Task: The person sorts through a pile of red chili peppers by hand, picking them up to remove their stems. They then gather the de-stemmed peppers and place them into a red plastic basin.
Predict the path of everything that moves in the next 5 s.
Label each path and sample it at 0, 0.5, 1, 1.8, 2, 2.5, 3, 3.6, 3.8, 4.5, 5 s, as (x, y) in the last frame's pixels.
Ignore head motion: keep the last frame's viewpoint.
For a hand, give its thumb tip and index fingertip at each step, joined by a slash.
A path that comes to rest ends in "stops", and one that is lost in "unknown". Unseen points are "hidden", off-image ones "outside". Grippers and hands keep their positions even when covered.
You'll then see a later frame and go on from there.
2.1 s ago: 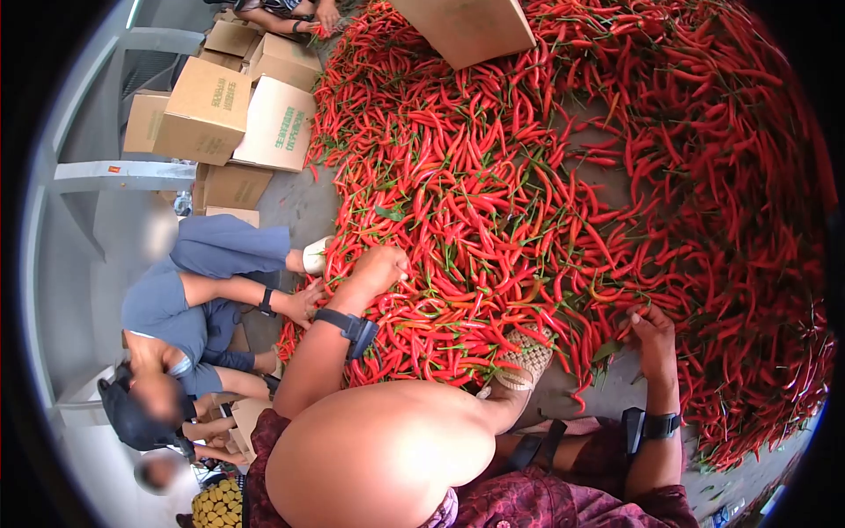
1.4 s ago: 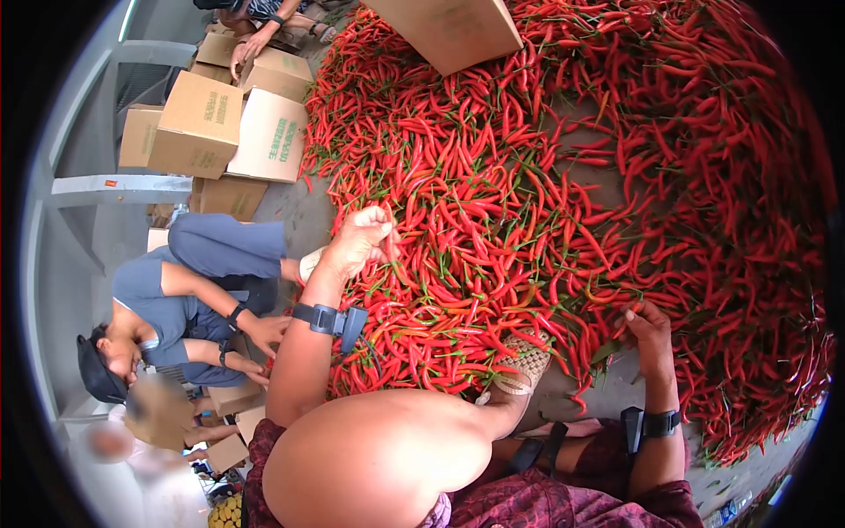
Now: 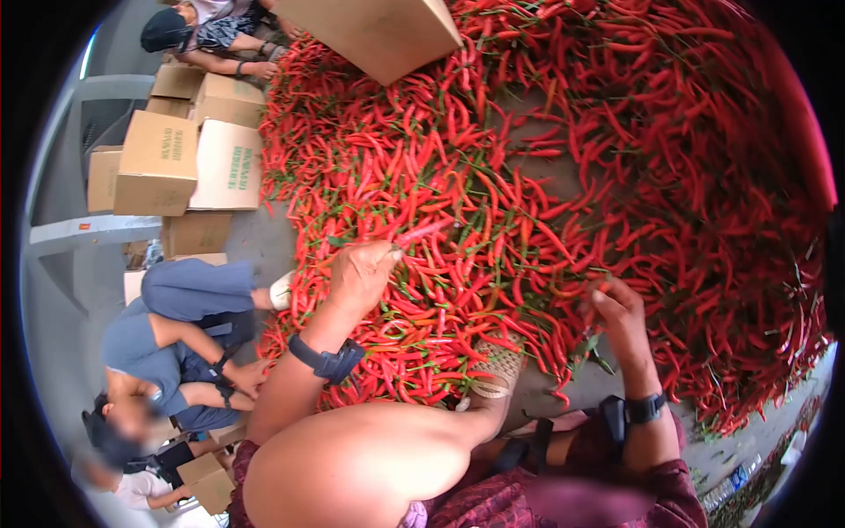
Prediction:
small bunch of red chili peppers: (598, 292) (518, 330) (588, 301) (600, 293) (605, 289) (625, 275) (635, 276) (628, 275) (623, 274) (617, 295) (547, 281)
red chili pepper: (422, 231) (505, 339) hidden hidden hidden hidden hidden hidden hidden hidden hidden
red chili pepper: hidden hidden hidden hidden hidden hidden hidden hidden hidden (480, 216) (543, 262)
left hand: (395, 254)/(388, 263) (494, 343)/(477, 357) (452, 294)/(454, 259) (361, 257)/(358, 242) (356, 244)/(352, 233) (548, 293)/(572, 279) (407, 253)/(408, 219) (436, 259)/(436, 220) (469, 273)/(480, 243) (479, 229)/(473, 226) (543, 273)/(548, 267)
right hand: (596, 292)/(590, 293) (517, 350)/(521, 335) (590, 307)/(590, 301) (597, 300)/(597, 298) (604, 296)/(604, 295) (623, 278)/(623, 274) (632, 278)/(631, 277) (626, 278)/(624, 275) (622, 280)/(620, 277) (615, 298)/(615, 293) (555, 273)/(548, 278)

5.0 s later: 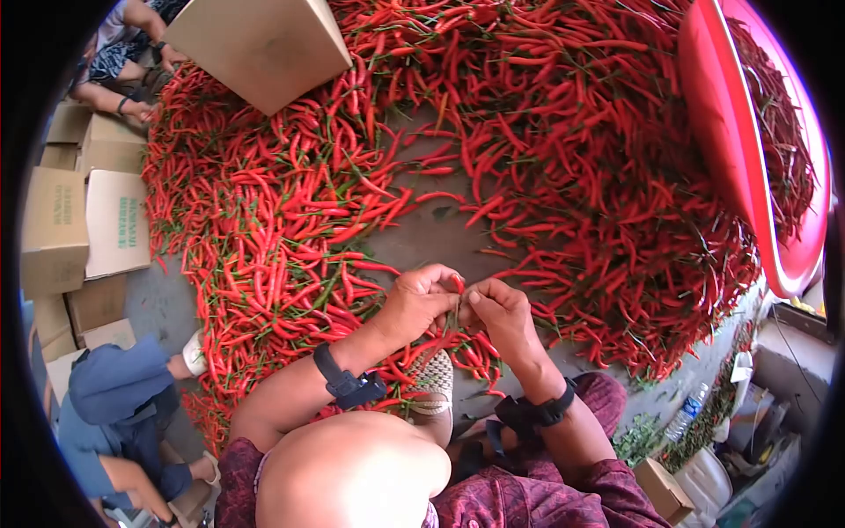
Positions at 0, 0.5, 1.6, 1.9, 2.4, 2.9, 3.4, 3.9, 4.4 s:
small bunch of red chili peppers: (465, 301) (487, 301) (498, 326) hidden hidden hidden hidden hidden hidden
red chili pepper: (457, 284) (484, 289) (479, 318) hidden hidden hidden hidden hidden hidden
large handful of red chili peppers: hidden hidden hidden hidden hidden (556, 275) (559, 275) (578, 282) (564, 293)
left hand: (459, 294)/(462, 287) (485, 299)/(482, 276) (486, 363)/(489, 355) (458, 326)/(461, 310) (436, 290)/(455, 252) (377, 269)/(385, 246) (531, 212)/(516, 200) (602, 232)/(584, 211) (600, 258)/(587, 228)
right hand: (472, 293)/(465, 297) (489, 298)/(486, 297) (504, 341)/(502, 317) (632, 299)/(662, 283) (500, 324)/(518, 288) (634, 344)/(632, 348) (647, 322)/(628, 321) (651, 296)/(626, 278) (628, 278)/(610, 266)

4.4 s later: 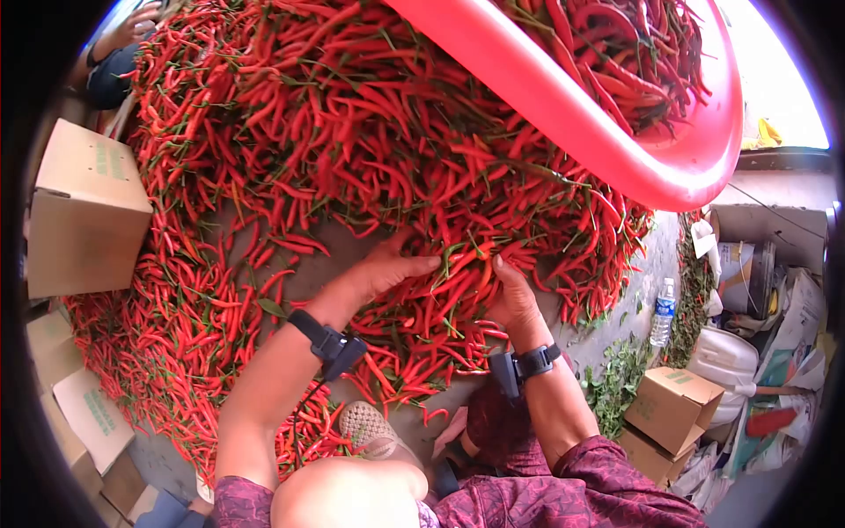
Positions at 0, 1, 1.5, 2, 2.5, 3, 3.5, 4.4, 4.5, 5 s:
large handful of red chili peppers: (452, 288) (388, 333) (388, 333) (388, 333) hidden hidden hidden hidden hidden hidden
left hand: (439, 262)/(425, 225) (312, 337)/(289, 281) (288, 349)/(298, 314) (270, 340)/(271, 312) (254, 363)/(256, 338) (284, 353)/(280, 341) (285, 375)/(279, 372) (288, 340)/(286, 335) (272, 341)/(271, 334) (210, 355)/(207, 351)
right hand: (491, 257)/(469, 251) (439, 354)/(441, 313) (521, 340)/(528, 339) (498, 329)/(496, 319) (426, 329)/(434, 303) (464, 359)/(471, 349) (336, 329)/(348, 318) (811, 240)/(811, 216) (767, 214)/(762, 178) (303, 338)/(294, 335)

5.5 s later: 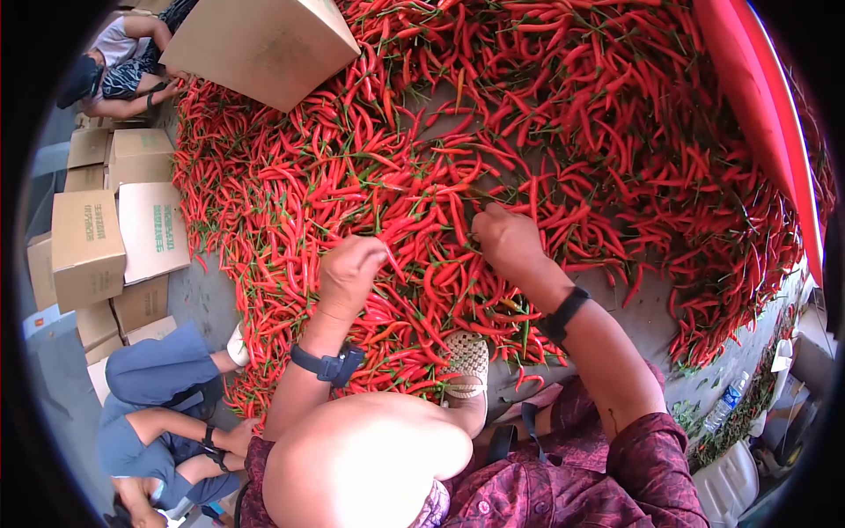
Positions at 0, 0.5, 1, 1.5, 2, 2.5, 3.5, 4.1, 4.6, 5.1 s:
curved red chili pepper: hidden hidden hidden (592, 307) (585, 309) (613, 309) hidden hidden hidden hidden
curved red chili pepper: hidden hidden hidden hidden hidden hidden hidden hidden (573, 284) (656, 283)
left hand: (379, 254)/(379, 248) (473, 322)/(491, 282) (436, 278)/(462, 244) (396, 307)/(411, 261) (413, 217)/(417, 185) (420, 206)/(425, 179) (484, 158)/(462, 134) (476, 178)/(461, 161) (469, 179)/(452, 171) (468, 180)/(453, 169)
right hand: (486, 236)/(486, 233) (686, 389)/(689, 384) (580, 357)/(589, 348) (528, 371)/(527, 347) (585, 322)/(596, 310) (630, 303)/(624, 295) (604, 238)/(599, 232) (574, 304)/(585, 300) (561, 296)/(569, 289) (666, 283)/(659, 274)

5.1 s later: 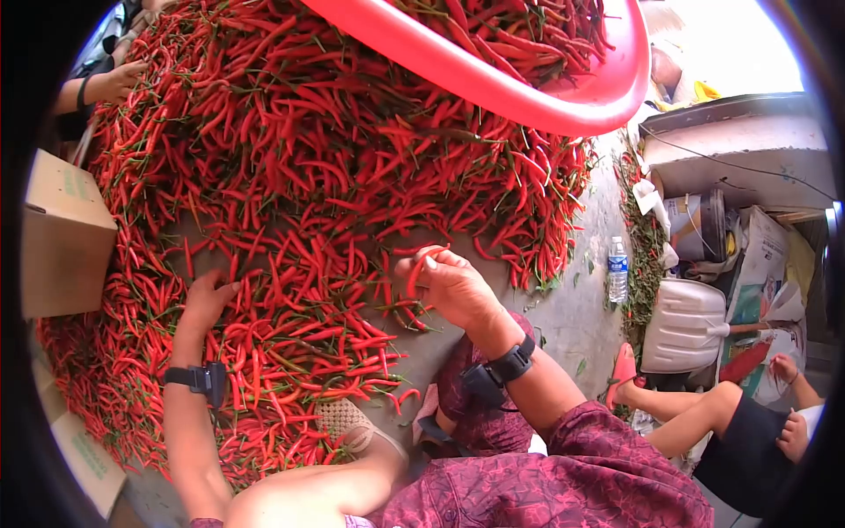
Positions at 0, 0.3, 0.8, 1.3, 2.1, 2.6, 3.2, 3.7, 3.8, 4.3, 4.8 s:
curved red chili pepper: (419, 264) (496, 260) hidden hidden hidden hidden hidden hidden hidden hidden hidden
left hand: (236, 285)/(224, 282) (234, 288)/(222, 285) (237, 293)/(226, 293) (237, 309)/(243, 316) (188, 421)/(173, 401) (328, 421)/(318, 392) (267, 386)/(250, 358) (253, 369)/(245, 362) (224, 378)/(217, 375) (216, 431)/(211, 427) (177, 345)/(160, 317)
right hand: (428, 257)/(417, 254) (525, 241)/(521, 233) (481, 236)/(483, 244) (300, 302)/(303, 282) (290, 453)/(275, 448) (352, 342)/(351, 311) (302, 371)/(289, 345) (467, 299)/(468, 291) (471, 298)/(472, 290) (304, 405)/(285, 388) (365, 343)/(359, 333)

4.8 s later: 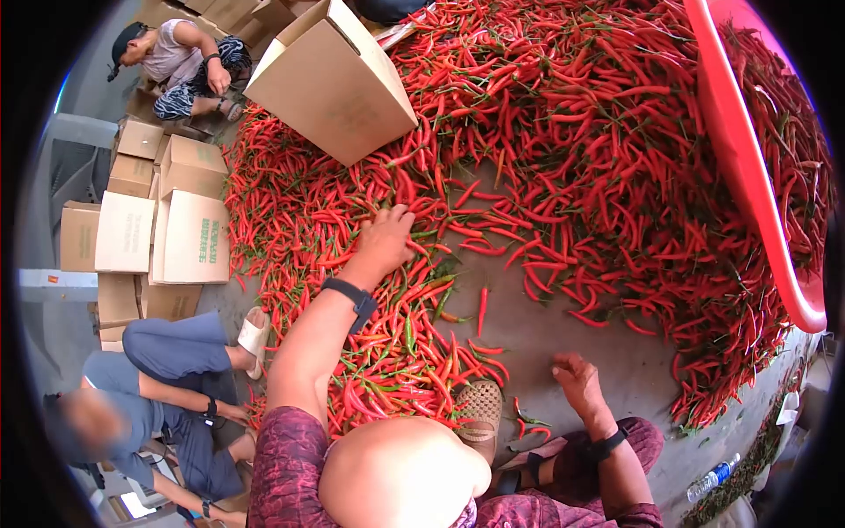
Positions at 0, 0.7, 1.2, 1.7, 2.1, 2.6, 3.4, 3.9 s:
left hand: (408, 249)/(411, 218) (399, 271)/(389, 252) (429, 288)/(423, 281) (424, 279)/(430, 273) (423, 277)/(427, 268) (424, 275)/(427, 267) (425, 271)/(422, 270) (435, 252)/(438, 247)
right hand: (557, 369)/(558, 359) (459, 275)/(461, 262) (531, 339)/(524, 312) outside/(745, 515) outside outside outside (633, 524)/(632, 522)

